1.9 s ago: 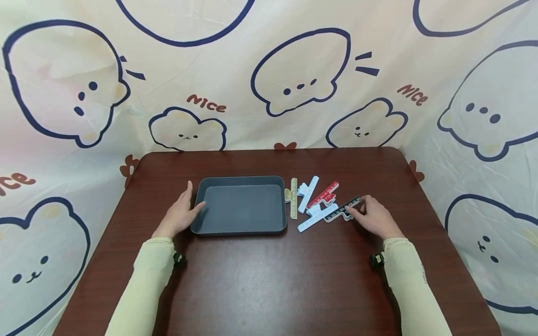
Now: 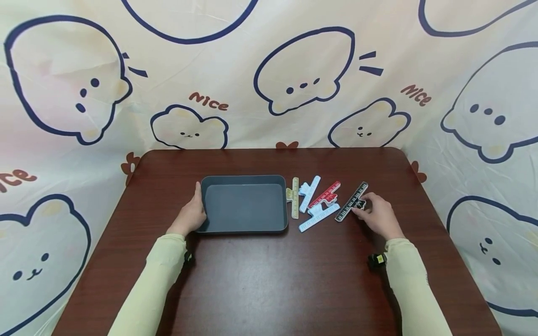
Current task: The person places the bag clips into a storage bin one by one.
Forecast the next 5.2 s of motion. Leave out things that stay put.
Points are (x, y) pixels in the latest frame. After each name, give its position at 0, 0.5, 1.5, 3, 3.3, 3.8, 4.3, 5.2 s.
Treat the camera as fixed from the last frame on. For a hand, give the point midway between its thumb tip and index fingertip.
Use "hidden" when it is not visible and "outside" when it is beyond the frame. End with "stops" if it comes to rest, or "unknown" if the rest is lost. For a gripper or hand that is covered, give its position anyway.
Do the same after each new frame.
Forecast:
black bag clip: (352, 202) (357, 196) (349, 183) (287, 180) (271, 182) (253, 188) (243, 196) (240, 202)
right hand: (352, 205) (357, 200) (348, 184) (288, 179) (271, 181) (252, 185) (242, 192) (238, 197)

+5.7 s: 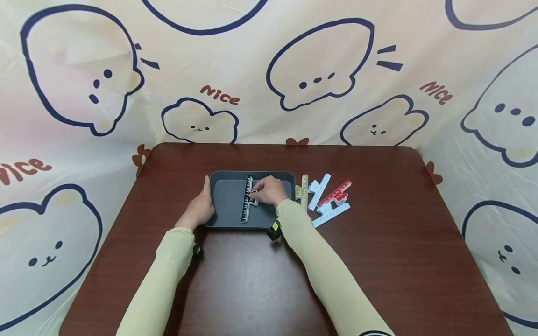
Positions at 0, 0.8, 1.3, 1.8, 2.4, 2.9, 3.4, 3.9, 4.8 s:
black bag clip: (247, 199) (232, 200) (226, 201) (221, 201) stops
right hand: (245, 195) (230, 196) (223, 197) (219, 197) stops

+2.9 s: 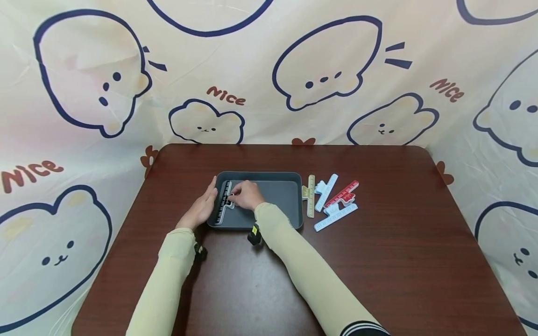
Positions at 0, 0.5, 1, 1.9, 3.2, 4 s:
right hand: (223, 197) (223, 197) (223, 196) (225, 195) (341, 186) (342, 198)

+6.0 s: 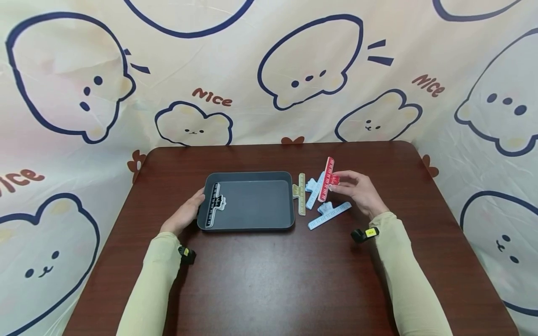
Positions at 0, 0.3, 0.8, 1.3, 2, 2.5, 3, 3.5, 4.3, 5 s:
red bag clip: (327, 179) (322, 179) (309, 178) (292, 177) (268, 176) (249, 182) (237, 192) (231, 196) (228, 201) (227, 206)
right hand: (327, 180) (322, 180) (309, 178) (292, 177) (269, 176) (250, 181) (236, 190) (230, 194) (227, 198) (226, 199)

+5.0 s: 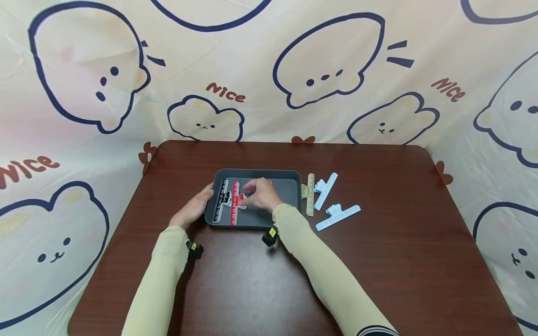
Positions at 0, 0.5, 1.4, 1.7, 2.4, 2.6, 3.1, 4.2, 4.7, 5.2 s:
light blue bag clip: (325, 190) (325, 190) (325, 190) (325, 190) (325, 190) (328, 192) (331, 191) (345, 182) (349, 179) (342, 177)
right hand: (235, 196) (236, 195) (260, 185) (283, 178) (315, 181) (313, 185) (315, 184) (337, 178) (339, 172) (336, 169)

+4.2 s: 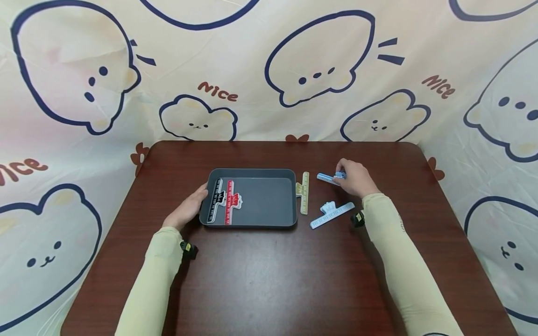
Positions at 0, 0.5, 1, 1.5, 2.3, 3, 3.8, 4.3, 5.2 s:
light blue bag clip: (335, 180) (337, 177) (330, 175) (326, 173) (315, 173) (294, 175) (274, 175) (265, 178) (255, 182)
right hand: (331, 176) (332, 170) (329, 167) (328, 167) (317, 169) (297, 170) (277, 171) (268, 174) (258, 178)

